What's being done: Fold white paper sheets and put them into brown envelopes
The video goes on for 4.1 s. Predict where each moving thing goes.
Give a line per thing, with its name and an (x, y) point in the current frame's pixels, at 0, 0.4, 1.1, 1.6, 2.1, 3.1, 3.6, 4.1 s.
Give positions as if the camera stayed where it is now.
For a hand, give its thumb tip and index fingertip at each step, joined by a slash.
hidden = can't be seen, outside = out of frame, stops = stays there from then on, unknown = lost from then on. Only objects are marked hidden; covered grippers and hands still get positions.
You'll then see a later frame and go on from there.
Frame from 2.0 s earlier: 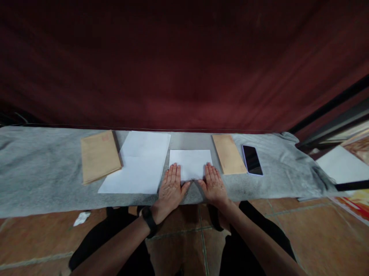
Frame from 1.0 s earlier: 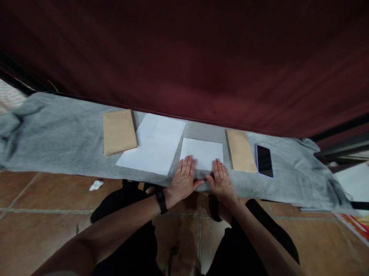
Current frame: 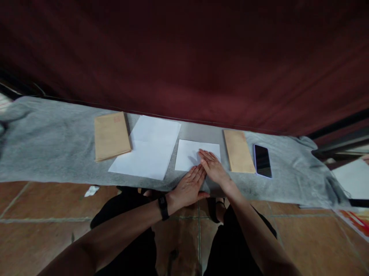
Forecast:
folded white paper sheet: (198, 156) (198, 157) (198, 156) (199, 156) (198, 156) (199, 156) (201, 155) (216, 143)
left hand: (210, 196)/(207, 171) (209, 192)/(207, 173) (195, 155)/(193, 144) (192, 152)/(186, 142) (195, 158)/(193, 147) (186, 154)/(183, 143) (186, 150)/(179, 137) (194, 152)/(193, 144)
right hand: (201, 161)/(197, 153) (200, 150)/(199, 143) (202, 154)/(207, 145) (207, 159)/(217, 150) (203, 165)/(210, 153) (198, 173)/(201, 159) (194, 173)/(198, 154) (233, 149)/(217, 140)

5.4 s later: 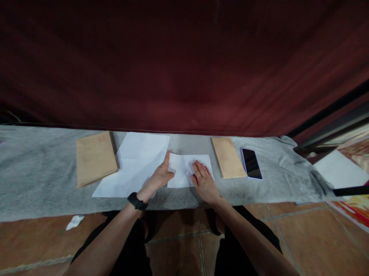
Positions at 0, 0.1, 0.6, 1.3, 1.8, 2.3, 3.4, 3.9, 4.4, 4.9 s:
left hand: (172, 173)/(168, 152) (172, 173)/(169, 154) (197, 185)/(191, 167) (182, 180)/(180, 167) (189, 170)/(189, 159) (186, 168)/(183, 156) (191, 188)/(192, 174) (179, 187)/(185, 179) (173, 190)/(184, 184) (183, 181)/(187, 175)
right hand: (193, 177)/(192, 165) (191, 178)/(191, 166) (194, 180)/(191, 168) (203, 182)/(205, 168) (194, 169)/(193, 159) (194, 167)/(199, 156) (196, 180)/(198, 167) (199, 180)/(205, 167) (199, 178)/(203, 166) (194, 173)/(193, 163)

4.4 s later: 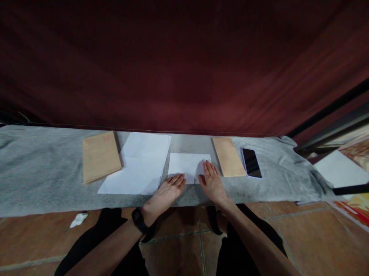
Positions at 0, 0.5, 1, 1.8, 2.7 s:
left hand: (175, 187)/(186, 182) (185, 178)/(189, 173) (190, 168)/(189, 157) (186, 168)/(183, 156) (181, 182)/(178, 168)
right hand: (200, 177)/(204, 164) (195, 172)/(195, 161) (194, 166)/(193, 156) (197, 167)/(203, 156) (201, 176)/(204, 165)

